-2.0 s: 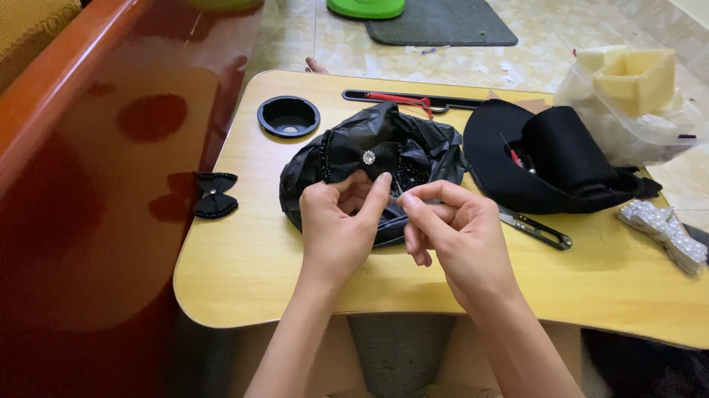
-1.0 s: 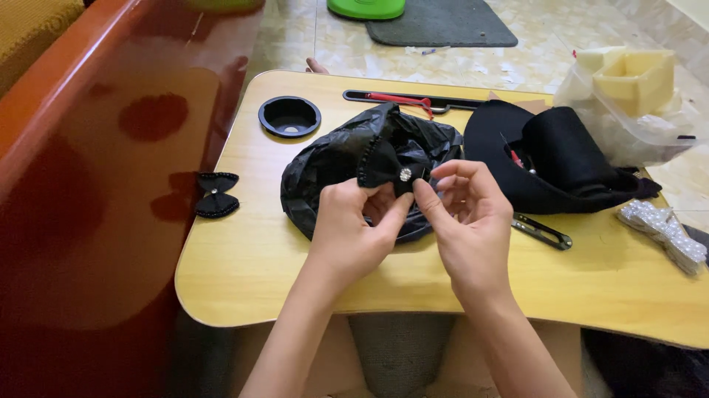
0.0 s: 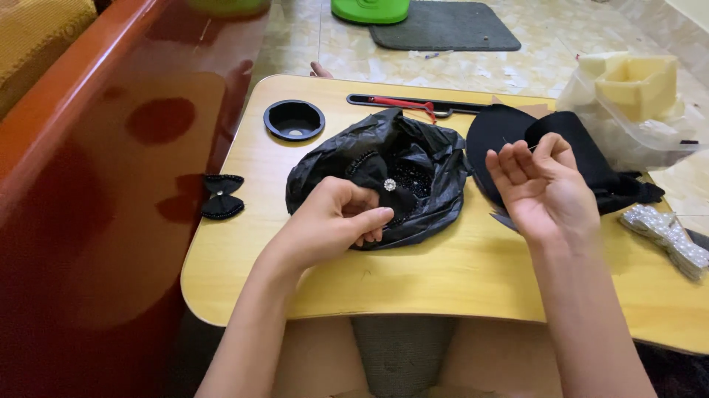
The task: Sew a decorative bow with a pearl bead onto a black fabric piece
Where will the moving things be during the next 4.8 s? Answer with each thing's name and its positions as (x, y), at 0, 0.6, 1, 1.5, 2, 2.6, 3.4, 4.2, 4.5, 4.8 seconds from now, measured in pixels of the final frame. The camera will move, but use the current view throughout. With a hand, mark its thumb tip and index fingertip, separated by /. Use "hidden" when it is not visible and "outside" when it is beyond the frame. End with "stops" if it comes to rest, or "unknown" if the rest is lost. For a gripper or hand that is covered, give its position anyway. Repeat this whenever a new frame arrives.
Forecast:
black beaded bow with rhinestone center: (388, 185) (394, 171) (404, 167) (398, 196) (485, 213) (488, 209) (492, 204) stops
sewing needle with thread: (532, 147) (410, 174) (422, 167) (514, 152) hidden hidden (399, 188) (400, 196) (403, 189) (404, 197)
left hand: (381, 217)/(384, 229) (389, 198)/(395, 215) (405, 213)/(396, 214) (379, 238)/(370, 245) (462, 244)/(445, 261) (378, 203)/(404, 193) (384, 191)/(364, 149) (391, 211)/(365, 149) stops
right hand: (546, 135)/(546, 143) (412, 182)/(408, 186) (427, 172)/(421, 174) (529, 163)/(511, 166) (686, 184)/(658, 189) (445, 208)/(444, 206) (408, 200)/(405, 193) (410, 206)/(407, 200) (414, 199)/(406, 195) (416, 208)/(409, 204)

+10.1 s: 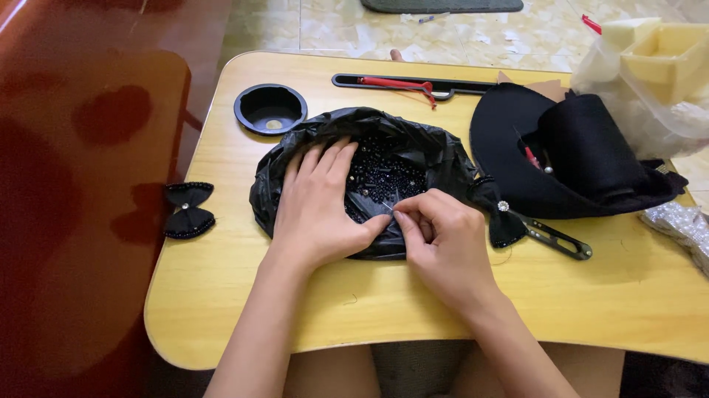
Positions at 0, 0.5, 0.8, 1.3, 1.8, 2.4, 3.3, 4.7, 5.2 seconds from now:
sewing needle with thread: (389, 207) (390, 207) (396, 204) (402, 195) (399, 196) (394, 199) (400, 191) (425, 187) (451, 184)
left hand: (384, 220)/(355, 147) (382, 221)/(356, 147) (383, 219)/(355, 148) (383, 219)/(355, 146) (382, 220)/(356, 146) (382, 221)/(355, 148) (383, 221)/(357, 147) (380, 220)/(370, 167) (443, 178)/(454, 169)
right hand: (400, 216)/(394, 216) (400, 215)/(395, 215) (407, 211)/(398, 210) (412, 204)/(405, 204) (409, 206)/(403, 204) (404, 207)/(399, 205) (412, 202)/(407, 199) (434, 192)/(421, 188) (450, 198)/(442, 189)

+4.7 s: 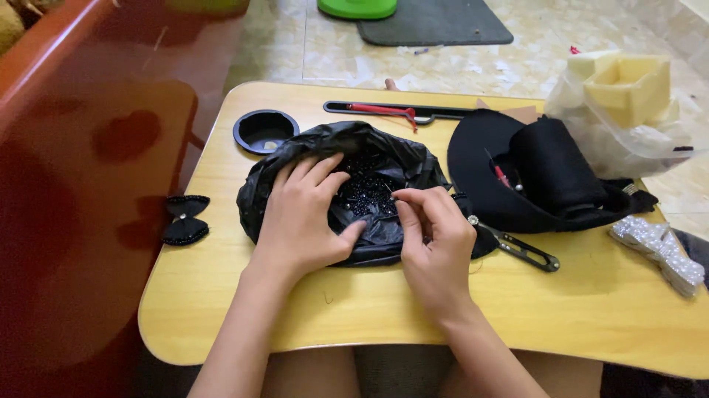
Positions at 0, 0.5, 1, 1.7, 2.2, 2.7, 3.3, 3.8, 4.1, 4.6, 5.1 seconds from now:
black beaded bow with rhinestone center: (474, 224) (474, 224) (474, 224) (474, 224) (436, 230) (449, 241) (471, 240) (484, 261) (465, 254) (446, 239) (443, 197)
sewing needle with thread: (392, 196) (413, 192) (400, 205) (422, 198) hidden hidden hidden (502, 243) hidden hidden hidden
left hand: (358, 227)/(348, 179) (407, 187)/(418, 180) (388, 180)/(401, 175) (412, 193)/(396, 172) (463, 238)/(466, 237) (458, 232)/(468, 230) (502, 216)/(510, 240) (493, 266)/(495, 257) (487, 253)/(483, 246) (469, 236)/(473, 232) (432, 188)/(444, 239)
right hand: (401, 200)/(389, 197) (413, 205)/(405, 197) (404, 207)/(401, 208) (422, 203)/(415, 212) (540, 151)/(531, 163) (463, 226)/(460, 245) (501, 228)/(496, 251) (511, 205)/(499, 232) (514, 201)/(501, 225) (491, 212)/(487, 231) (474, 226)/(480, 224)

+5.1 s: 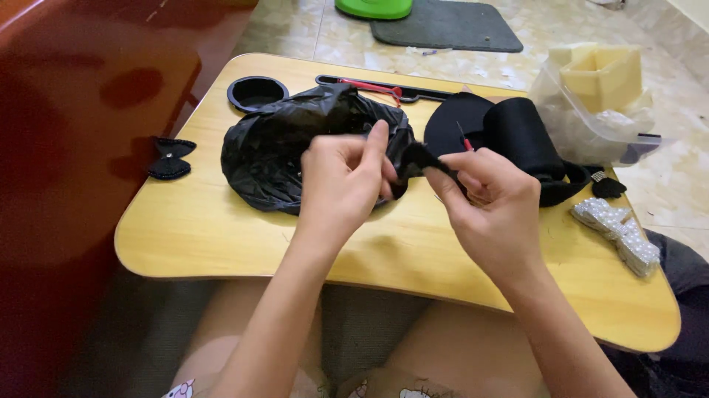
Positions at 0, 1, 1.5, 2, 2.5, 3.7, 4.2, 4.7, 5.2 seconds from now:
black beaded bow with rhinestone center: (415, 161) (389, 165) (398, 161) (403, 158) (403, 154) (405, 150) (403, 153) (331, 137) (343, 136)
sewing needle with thread: hidden hidden hidden (454, 234) (455, 229) (456, 225) (456, 223) (430, 205) (403, 187)
left hand: (387, 128)/(397, 179) (380, 186)/(384, 184) (387, 184)/(393, 180) (397, 206)/(401, 180) (400, 198)/(402, 177) (403, 194)/(402, 172) (399, 195)/(395, 172) (332, 174)/(326, 157) (360, 173)/(350, 159)
right hand: (427, 172)/(432, 169) (415, 201)/(410, 192) (410, 201)/(418, 194) (417, 196)/(424, 185) (419, 191)/(426, 180) (418, 189)/(427, 172) (421, 185)/(427, 175) (456, 171)/(454, 161) (450, 139)/(448, 157)

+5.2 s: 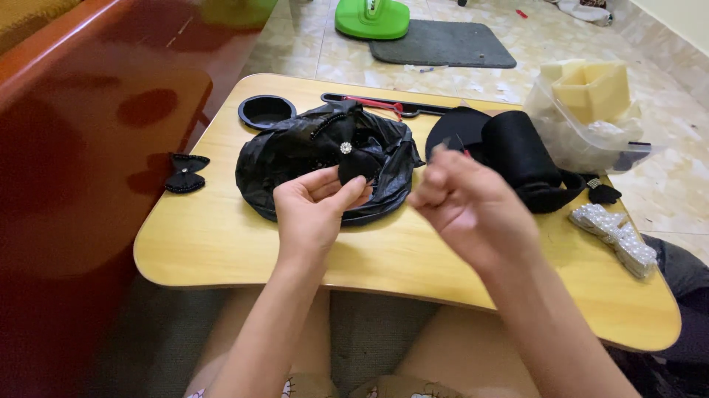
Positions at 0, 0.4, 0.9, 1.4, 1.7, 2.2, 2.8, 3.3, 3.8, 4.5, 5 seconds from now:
black beaded bow with rhinestone center: (346, 148) (352, 146) (363, 150) (367, 150) (368, 152) (368, 152) (379, 157) (391, 156) (296, 171) (298, 179) (306, 181)
sewing needle with thread: (403, 195) (382, 181) (385, 187) (387, 187) (387, 187) (387, 188) hidden hidden hidden hidden hidden
left hand: (362, 183)/(353, 170) (373, 178)/(359, 163) (383, 179)/(372, 163) (383, 181)/(370, 165) (386, 181)/(371, 164) (386, 180)/(371, 163) (388, 190)/(374, 171) (359, 171)/(362, 171) (255, 173)/(267, 171) (255, 181)/(265, 179) (265, 180)/(276, 180)
right hand: (446, 149)/(444, 166) (390, 195)/(378, 190) (391, 197)/(379, 194) (391, 197)/(379, 194) (391, 198)/(379, 196) (391, 198)/(379, 195) (386, 187)/(388, 195) (480, 153)/(485, 165) (470, 154)/(473, 166) stops

